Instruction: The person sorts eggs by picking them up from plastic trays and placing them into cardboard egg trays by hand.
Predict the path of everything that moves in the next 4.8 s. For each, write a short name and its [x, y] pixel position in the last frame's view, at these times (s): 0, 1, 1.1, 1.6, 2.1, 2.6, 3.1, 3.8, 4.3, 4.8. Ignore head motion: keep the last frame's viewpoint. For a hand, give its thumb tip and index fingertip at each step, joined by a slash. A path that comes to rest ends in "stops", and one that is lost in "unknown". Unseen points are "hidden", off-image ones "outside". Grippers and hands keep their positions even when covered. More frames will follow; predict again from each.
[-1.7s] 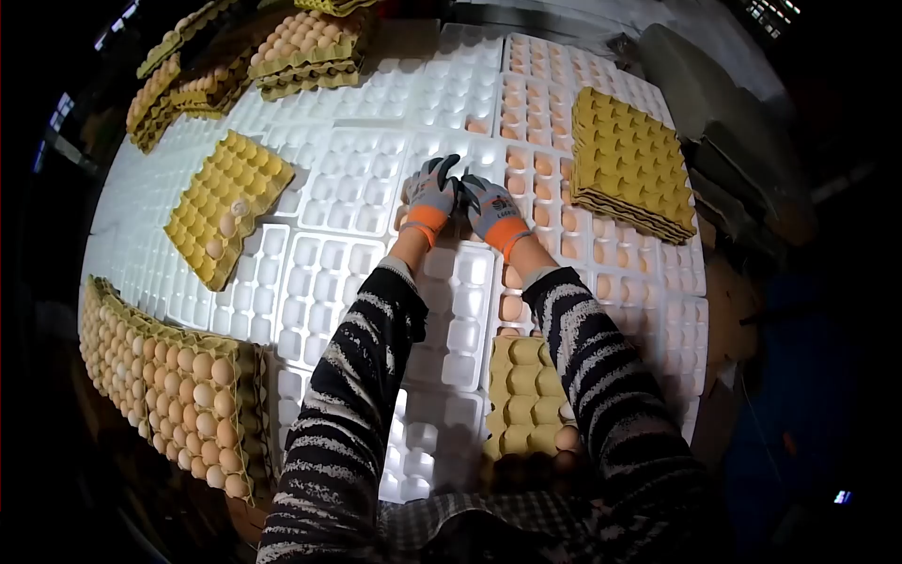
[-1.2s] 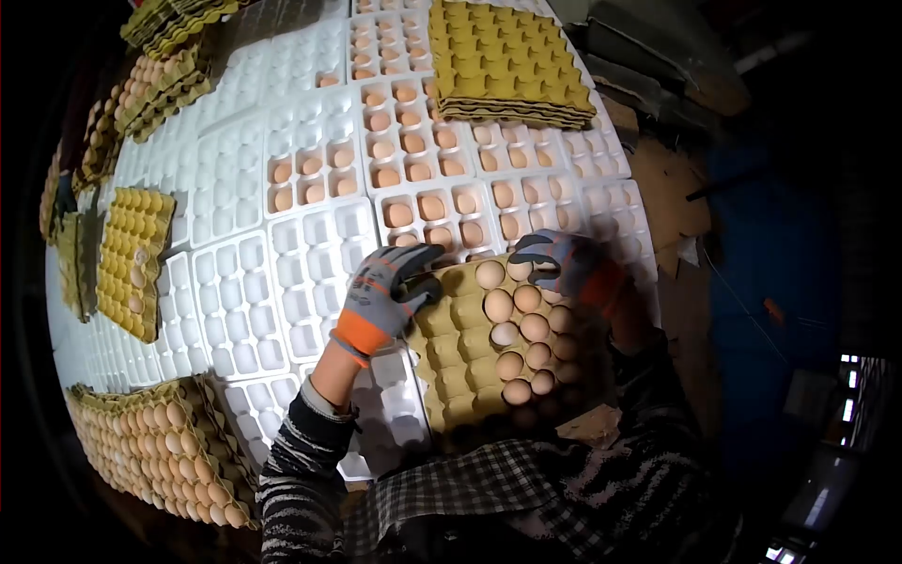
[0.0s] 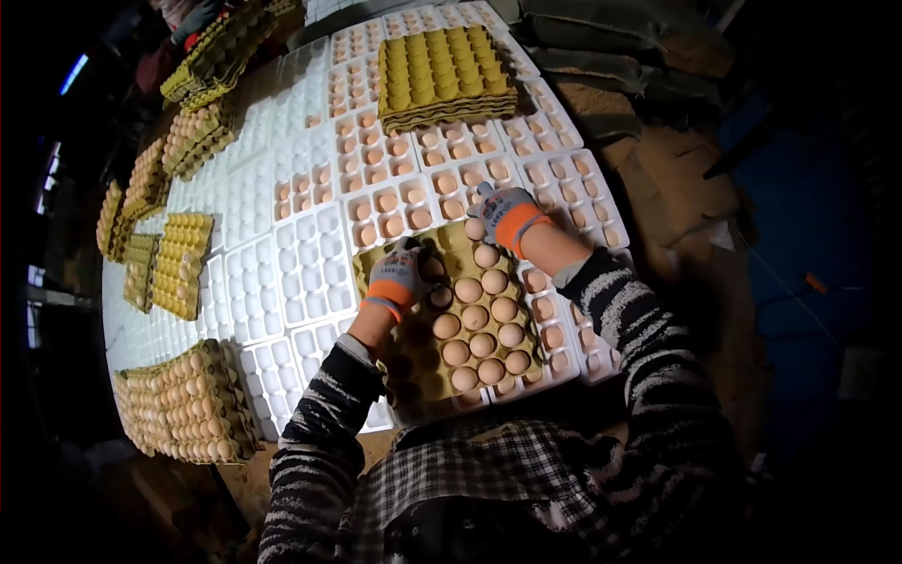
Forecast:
handful of brown eggs: [478, 223] [517, 224] [507, 224] [332, 231] [307, 255] [327, 238] stops
handful of brown eggs: [430, 268] [462, 279] [440, 270] [284, 287] [270, 260] [294, 247] stops
handful of brown eggs: hidden hidden hidden hidden hidden hidden [509, 250] [506, 306] [500, 293] [395, 299]
handful of brown eggs: hidden hidden hidden hidden hidden hidden [469, 319] [440, 320] [443, 330] [356, 365]
left hand: [434, 282]/[422, 252] [457, 304]/[463, 273] [450, 295]/[442, 257] [259, 281]/[281, 275] [272, 250]/[267, 229] [319, 231]/[315, 208] [463, 343]/[472, 301] [434, 339]/[434, 313] [441, 370]/[450, 335] [341, 373]/[351, 354]
right hand: [490, 232]/[481, 213] [514, 261]/[514, 204] [500, 258]/[494, 206] [334, 246]/[329, 221] [295, 254]/[301, 239] [368, 231]/[364, 203] [515, 252]/[510, 233] [521, 311]/[495, 301] [518, 307]/[498, 306] [383, 300]/[378, 297]

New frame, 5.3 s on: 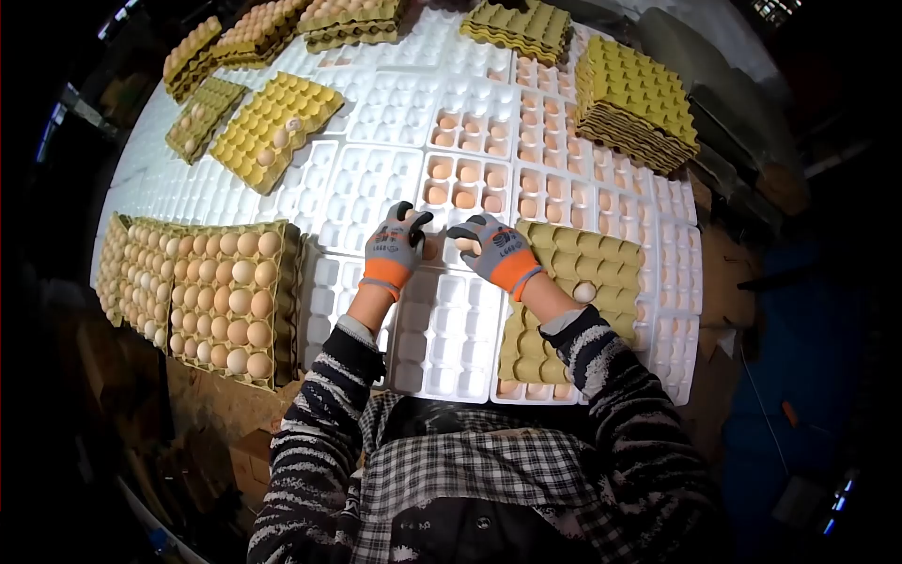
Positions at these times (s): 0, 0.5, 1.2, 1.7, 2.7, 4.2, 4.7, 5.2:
olive cardboard egg tray: [571, 299] [571, 299] [571, 299] [571, 299] [571, 299] [571, 299] [584, 305] [337, 193]
white egg: [585, 292] [585, 292] [585, 292] [585, 292] [585, 292] [585, 294] [601, 299] [339, 165]
handful of brown eggs: [468, 245] [487, 249] [482, 244] [482, 244] [482, 244] [482, 244] [482, 244] hidden
handful of brown eggs: [420, 244] [448, 230] [437, 236] [437, 236] [437, 236] [437, 236] [437, 236] hidden
handful of brown eggs: hidden hidden [616, 373] [654, 370] [497, 306] [478, 296] [478, 296] hidden
handful of brown eggs: hidden hidden [588, 369] [599, 344] [435, 352] [426, 302] [426, 302] hidden
left hand: [421, 237]/[427, 217] [467, 220]/[477, 194] [578, 384]/[590, 352] [591, 354]/[597, 326] [430, 353]/[429, 332] [501, 332]/[502, 296] [528, 339]/[521, 288] [267, 286]/[231, 244]
right hand: [464, 254]/[457, 232] [481, 228]/[481, 203] [615, 386]/[615, 368] [643, 382]/[650, 351] [488, 322]/[487, 289] [584, 308]/[587, 285] [601, 311]/[608, 290] [549, 254]/[563, 215]

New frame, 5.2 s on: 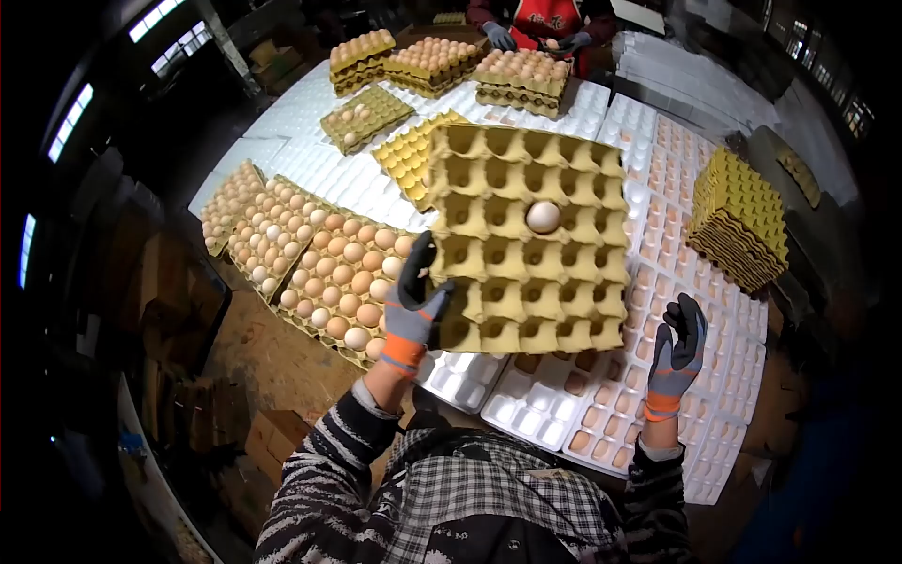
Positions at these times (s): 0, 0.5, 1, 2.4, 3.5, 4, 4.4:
olive cardboard egg tray: [527, 235] [254, 136] [277, 135] [329, 140] [437, 149] [442, 163] [442, 163]
yellow cardboard egg tray: [409, 158] [444, 159] [442, 149] [400, 57] [624, 253] [578, 273] [587, 282]
white egg: [543, 216] [251, 122] [274, 120] [329, 126] [438, 141] [437, 156] [437, 156]
left hand: [451, 283]/[428, 238] [225, 178]/[207, 169] [249, 163]/[236, 155] [309, 155]/[302, 147] [400, 154]/[401, 142] [384, 156]/[386, 151] [385, 149]/[386, 150]
right hand: [665, 327]/[681, 301] [425, 175]/[443, 183] [423, 155]/[438, 151] [368, 65]/[388, 49] [604, 333]/[619, 320] [580, 339]/[584, 325] [581, 351]/[585, 348]

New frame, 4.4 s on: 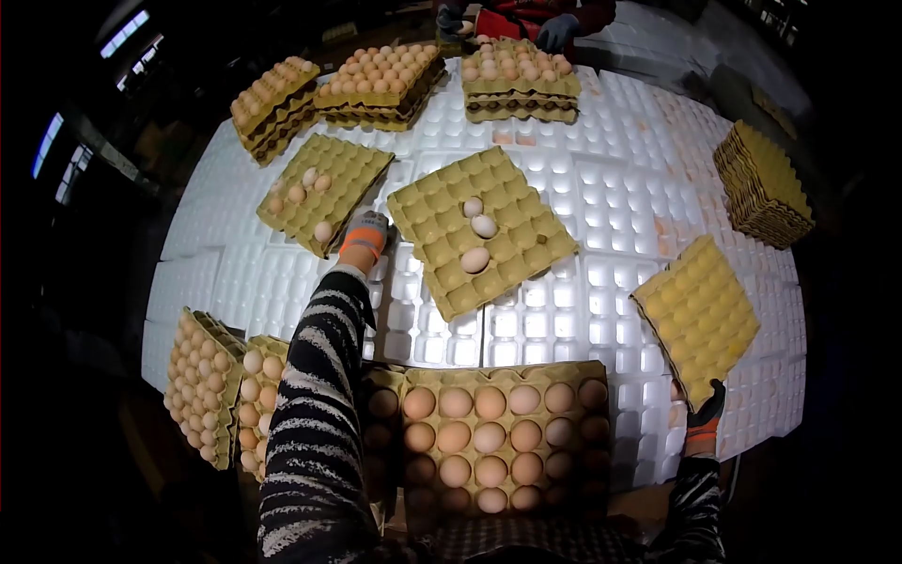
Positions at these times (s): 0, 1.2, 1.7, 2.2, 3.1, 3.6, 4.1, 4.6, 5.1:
yellow cardboard egg tray: [696, 317] [694, 316] [701, 318] [782, 324] stops
light brown egg: hidden [395, 204] [448, 218] stops
pale egg: hidden hidden hidden hidden [556, 529] [503, 532] [505, 530] [497, 534] [489, 540]
brown egg: hidden hidden hidden hidden [687, 341] [687, 341] [681, 329] [682, 319] [543, 255]
left hand: [381, 229]/[380, 229] [389, 212]/[385, 199] [424, 220]/[424, 193] [525, 517]/[518, 477] [554, 540]/[550, 522] [506, 542]/[502, 511] [510, 541]/[500, 507] [496, 550]/[493, 512] [487, 555]/[490, 516]
right hand: [709, 382]/[701, 372] [715, 381]/[709, 363] [713, 380]/[711, 357] [788, 375]/[784, 363] [632, 515]/[632, 492] [683, 333]/[675, 297] [674, 331]/[675, 323] [674, 331]/[675, 319] [549, 260]/[555, 232]

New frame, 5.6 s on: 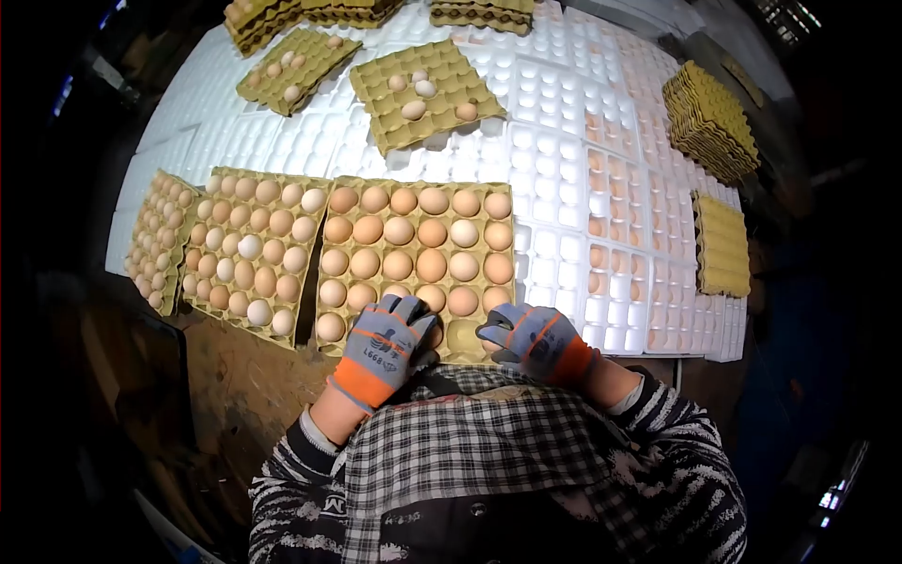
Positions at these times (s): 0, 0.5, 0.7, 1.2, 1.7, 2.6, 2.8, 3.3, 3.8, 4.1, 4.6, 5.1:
handful of brown eggs: [492, 340] [509, 305] [563, 271] [611, 295] [623, 339] [648, 336] hidden hidden hidden hidden hidden hidden
handful of brown eggs: [420, 331] [398, 311] [412, 283] [429, 289] [596, 334] [625, 333] hidden hidden hidden hidden hidden hidden
handful of brown eggs: hidden hidden hidden hidden hidden hidden [475, 307] [467, 264] [416, 243] [515, 240] [610, 304] [621, 305]
handful of brown eggs: hidden hidden hidden hidden hidden hidden [403, 337] [392, 302] [379, 261] [398, 267] [596, 329] [568, 328]
left hand: [422, 350]/[432, 320] [405, 335]/[408, 292] [411, 324]/[431, 289] [428, 317]/[435, 281] [585, 353]/[604, 330] [524, 337]/[545, 302] [398, 359]/[410, 320] [394, 323]/[394, 285] [378, 286]/[388, 251] [400, 282]/[390, 241] [587, 354]/[593, 319] [555, 342]/[566, 312]
right hand: [499, 357]/[492, 334] [506, 323]/[511, 283] [546, 291]/[540, 250] [622, 290]/[599, 284] [627, 350]/[631, 329] [624, 304]/[624, 276] [496, 320]/[481, 293] [468, 286]/[468, 246] [429, 265]/[424, 261] [524, 267]/[508, 248] [611, 303]/[605, 286] [616, 309]/[614, 287]

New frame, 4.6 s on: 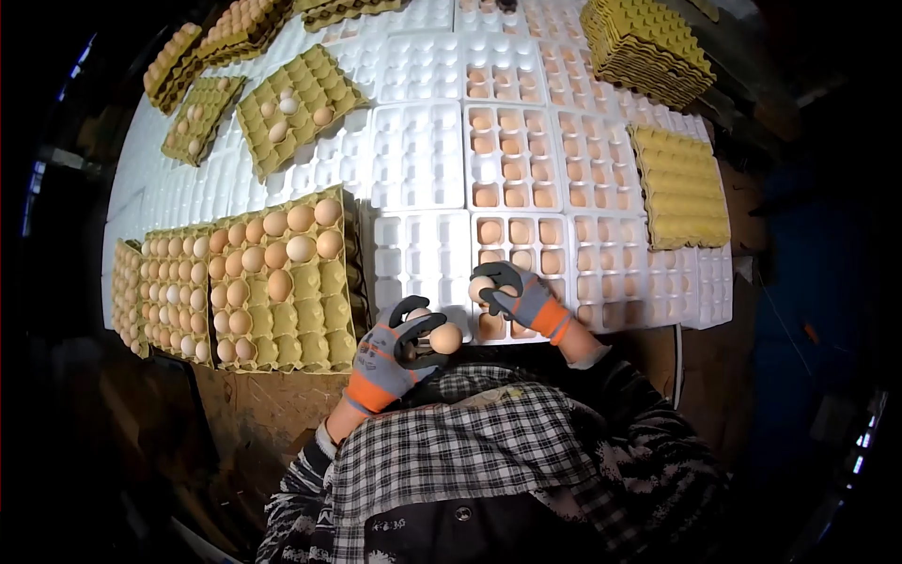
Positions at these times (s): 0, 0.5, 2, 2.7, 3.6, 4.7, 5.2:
handful of brown eggs: [490, 290] [510, 288] hidden hidden hidden hidden hidden
handful of brown eggs: hidden hidden [259, 243] [323, 212] [430, 267] hidden hidden
handful of brown eggs: hidden hidden [227, 266] [196, 289] [399, 297] hidden hidden
left hand: [440, 360]/[438, 319] [434, 340]/[440, 306] [223, 277]/[227, 260] [188, 290]/[198, 265] [396, 323]/[396, 322] [227, 368]/[212, 347] [222, 339]/[212, 314]
right hand: [489, 290]/[483, 269] [502, 295]/[497, 268] [255, 254]/[249, 224] [310, 210]/[317, 199] [420, 267]/[411, 245] [236, 337]/[230, 323] [233, 312]/[222, 290]

